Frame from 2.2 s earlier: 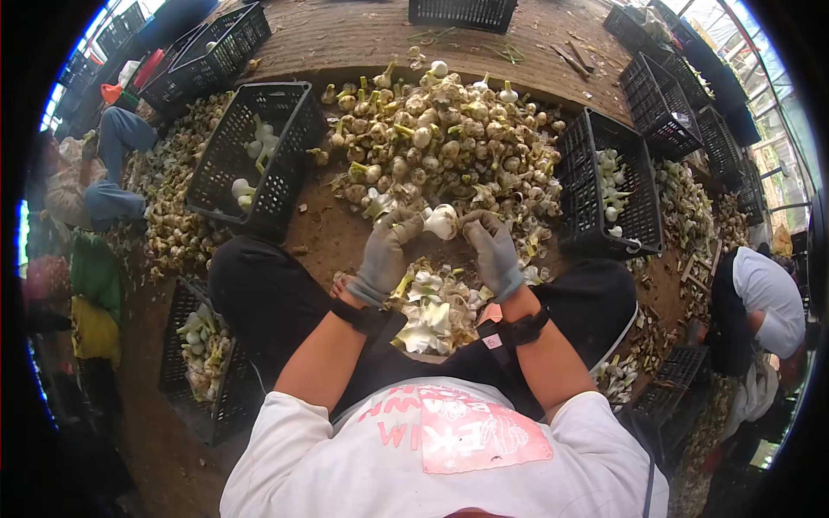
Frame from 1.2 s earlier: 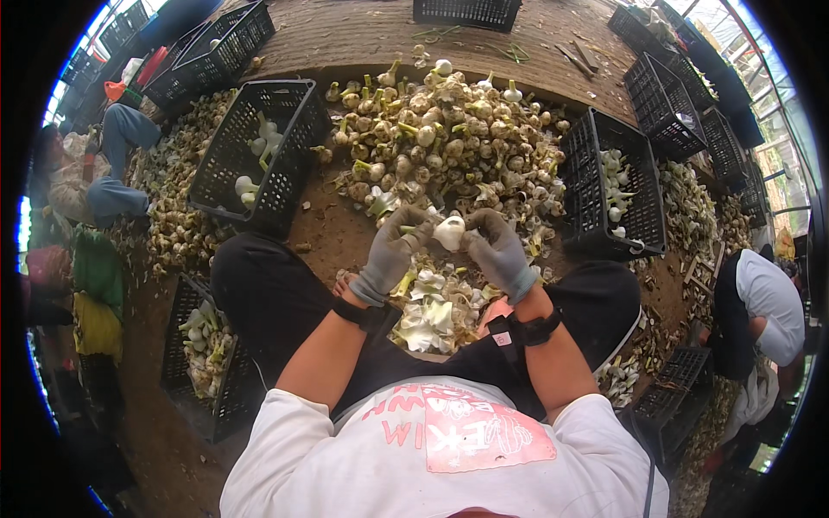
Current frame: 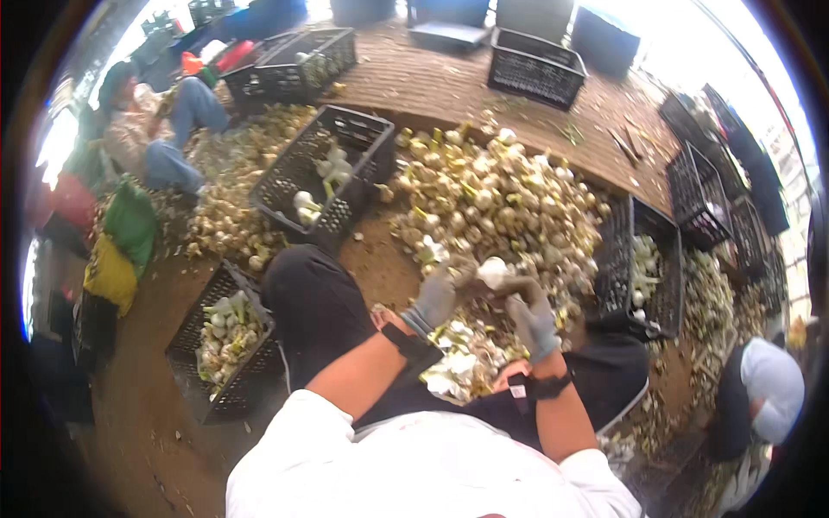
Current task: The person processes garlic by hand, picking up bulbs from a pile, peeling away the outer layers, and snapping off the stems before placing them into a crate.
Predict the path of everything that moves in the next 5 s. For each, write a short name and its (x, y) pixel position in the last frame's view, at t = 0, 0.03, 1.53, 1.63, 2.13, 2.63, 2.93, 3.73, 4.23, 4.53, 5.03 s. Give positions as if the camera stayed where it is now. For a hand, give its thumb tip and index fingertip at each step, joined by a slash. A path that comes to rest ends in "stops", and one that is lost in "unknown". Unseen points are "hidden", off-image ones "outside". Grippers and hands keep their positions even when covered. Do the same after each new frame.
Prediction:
white garlic bulb: (492, 272) (492, 274) (488, 270) (470, 242) (504, 269) (672, 268) hidden hidden hidden hidden hidden
left hand: (463, 264)/(468, 263) (464, 266)/(468, 264) (457, 262)/(481, 261) (438, 239)/(461, 234) (470, 264)/(481, 246) (450, 220)/(447, 193) (456, 230)/(455, 205) (463, 260)/(467, 230) (459, 265)/(477, 233) (468, 274)/(481, 231) (461, 263)/(480, 246)
right hand: (505, 295)/(504, 288) (501, 295)/(501, 288) (514, 281)/(512, 270) (511, 285)/(514, 271) (504, 271)/(509, 249) (636, 268)/(633, 272) (526, 310)/(537, 310) (540, 282)/(545, 288) (538, 277)/(545, 265) (503, 232)/(494, 235) (496, 241)/(468, 239)

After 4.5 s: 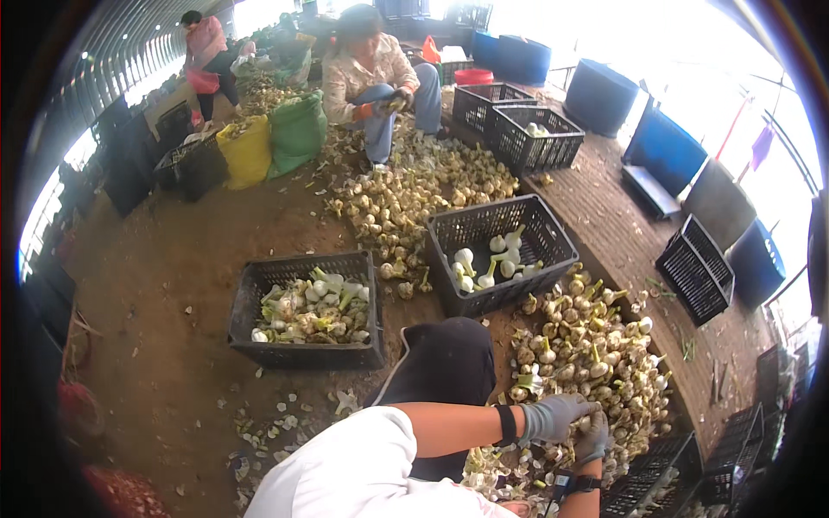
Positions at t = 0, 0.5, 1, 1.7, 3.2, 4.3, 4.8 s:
garlic bulb with papery skin: (584, 422) (584, 432) (601, 432) (611, 429) (587, 450) (593, 432) (594, 426)
left hand: (554, 428)/(587, 403) (561, 421)/(582, 417) (590, 416)/(601, 409) (604, 411)/(609, 396) (576, 426)/(589, 423) (578, 421)/(587, 415) (575, 409)/(585, 402)
right hand: (593, 407)/(583, 404) (595, 421)/(578, 405) (590, 437)/(610, 424) (593, 434)/(607, 430) (575, 451)/(576, 443) (602, 440)/(595, 437) (608, 442)/(615, 432)

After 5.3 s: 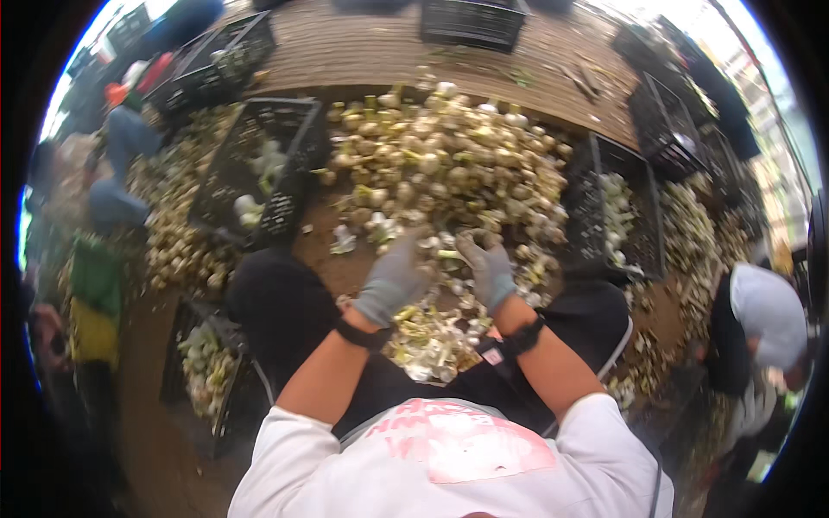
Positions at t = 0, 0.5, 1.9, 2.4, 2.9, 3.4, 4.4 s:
garlic bulb with papery skin: (449, 249) (645, 204) hidden hidden hidden hidden hidden
garlic bulb with green stem: hidden hidden (468, 263) (458, 269) (481, 261) (485, 299) (462, 261)
left hand: (423, 265)/(421, 232) (411, 276)/(420, 239) (436, 251)/(439, 236) (430, 247)/(441, 225) (438, 268)/(458, 251) (433, 263)/(440, 247) (440, 264)/(444, 252)
right hand: (460, 237)/(460, 226) (595, 206)/(587, 210) (471, 258)/(461, 247) (456, 279)/(454, 274) (490, 249)/(468, 239) (487, 265)/(450, 244) (469, 260)/(471, 259)

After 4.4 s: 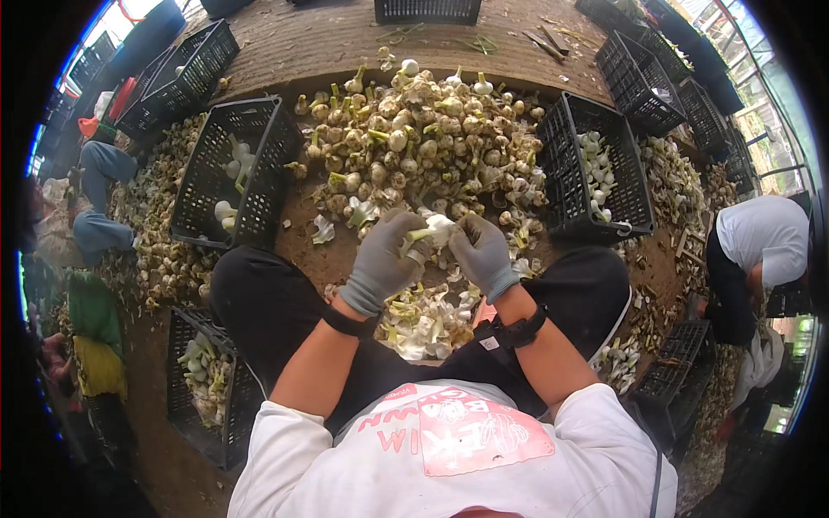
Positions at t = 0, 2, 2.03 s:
garlic bulb with green stem: (438, 231) (606, 185) (617, 180)
left hand: (415, 236)/(417, 223) (448, 277)/(453, 247) (448, 276)/(453, 247)
right hand: (446, 228)/(448, 228) (587, 171)/(576, 171) (619, 163)/(601, 163)

